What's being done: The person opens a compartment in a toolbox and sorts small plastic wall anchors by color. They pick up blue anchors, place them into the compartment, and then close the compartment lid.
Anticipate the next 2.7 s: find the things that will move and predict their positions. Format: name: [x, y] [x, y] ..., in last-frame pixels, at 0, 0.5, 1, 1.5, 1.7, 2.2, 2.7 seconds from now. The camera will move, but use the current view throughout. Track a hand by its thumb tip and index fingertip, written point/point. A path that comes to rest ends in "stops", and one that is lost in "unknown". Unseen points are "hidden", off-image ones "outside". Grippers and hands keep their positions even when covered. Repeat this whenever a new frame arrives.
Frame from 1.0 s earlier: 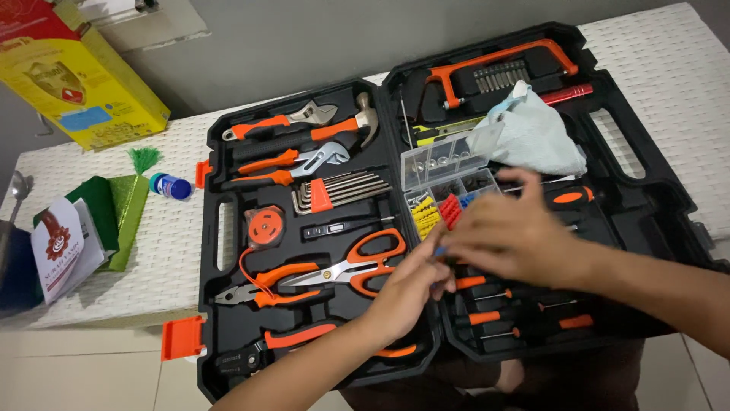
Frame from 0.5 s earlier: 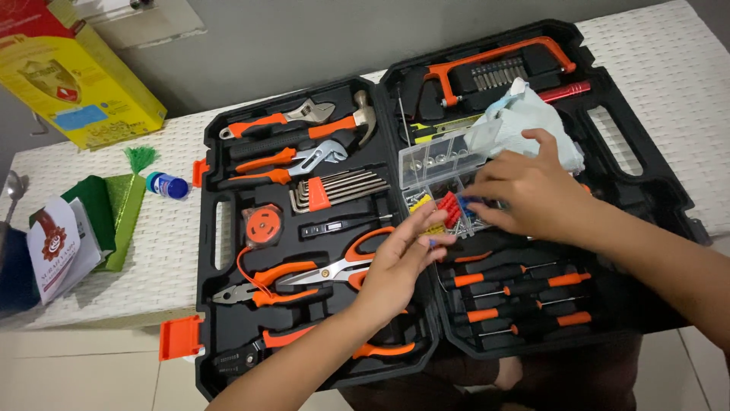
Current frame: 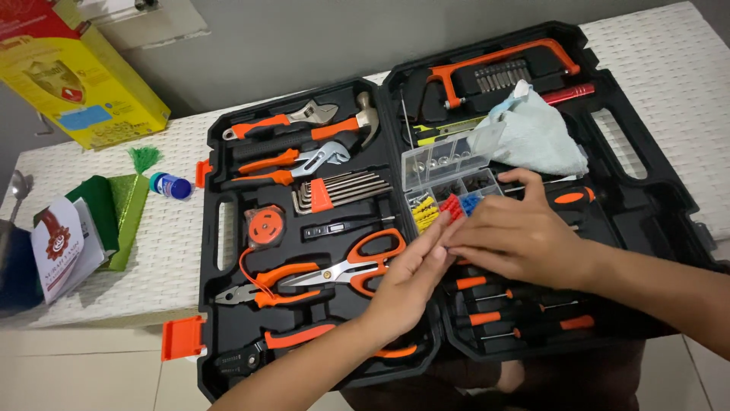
clear plastic compartment box with hinged lid: [452, 192] [452, 192] [452, 192] [452, 192] [452, 192] [459, 209] [459, 210]
left hand: [442, 249]/[445, 209] [433, 266]/[471, 242] [421, 244]/[450, 224] [425, 235]/[421, 196] [432, 236]/[381, 165] [434, 242]/[429, 202] [436, 245]/[415, 191]
right hand: [457, 245]/[449, 245] [477, 205]/[477, 198] [499, 204]/[494, 193] [503, 186]/[502, 175] [488, 180]/[480, 105] [487, 231]/[452, 174] [485, 241]/[449, 211]

